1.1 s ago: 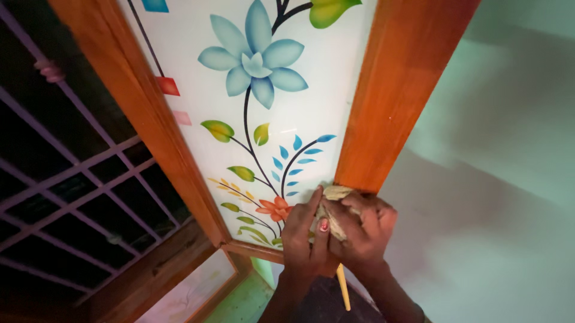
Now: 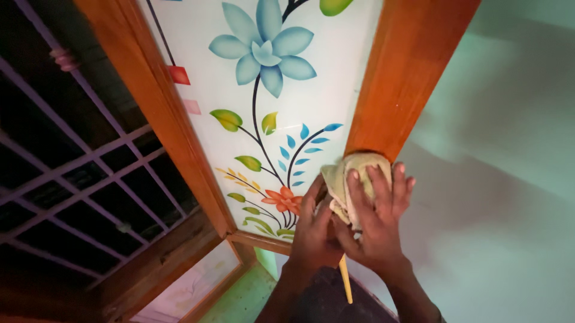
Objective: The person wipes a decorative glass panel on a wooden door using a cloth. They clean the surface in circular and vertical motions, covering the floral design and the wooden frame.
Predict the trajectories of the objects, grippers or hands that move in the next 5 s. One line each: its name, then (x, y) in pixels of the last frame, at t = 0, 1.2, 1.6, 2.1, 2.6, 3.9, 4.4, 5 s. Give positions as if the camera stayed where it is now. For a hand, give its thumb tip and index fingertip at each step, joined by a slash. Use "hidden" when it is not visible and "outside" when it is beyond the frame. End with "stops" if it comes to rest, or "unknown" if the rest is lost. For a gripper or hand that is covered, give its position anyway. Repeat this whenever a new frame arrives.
pale green cleaning cloth: (354, 184) (326, 160) (313, 120) (311, 127) (230, 97) (196, 85) (200, 104) (198, 119)
left hand: (353, 229)/(337, 186) (357, 206)/(333, 170) (323, 152)/(313, 116) (319, 157)/(320, 132) (246, 123)/(210, 84) (230, 108)/(185, 70) (235, 134)/(196, 97) (233, 154)/(216, 124)
right hand: (337, 213)/(352, 176) (342, 215)/(349, 186) (329, 215)/(339, 186) (292, 225)/(310, 168) (294, 222)/(297, 176) (272, 209)/(275, 174) (174, 195)/(192, 134) (161, 190)/(199, 134)

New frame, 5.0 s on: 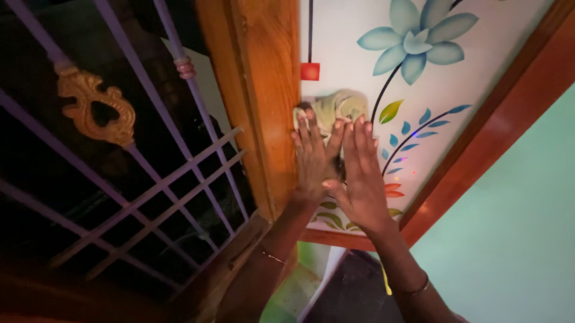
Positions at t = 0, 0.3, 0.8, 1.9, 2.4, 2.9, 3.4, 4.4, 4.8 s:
pale green cleaning cloth: (332, 117) (332, 153) (337, 104) (413, 95) (439, 31) (383, 28) (433, 65) (379, 149) (332, 158)
left hand: (344, 150)/(339, 122) (346, 189)/(336, 163) (369, 145)/(350, 115) (404, 184)/(413, 119) (416, 136)/(437, 60) (407, 107)/(371, 50) (416, 138)/(430, 78) (367, 183)/(371, 154) (330, 197)/(319, 165)
right hand: (320, 182)/(352, 128) (316, 201)/(349, 153) (337, 170)/(369, 102) (390, 159)/(438, 99) (409, 96)/(485, 19) (340, 112)/(383, 34) (416, 117)/(455, 69) (373, 178)/(387, 155) (336, 186)/(330, 169)

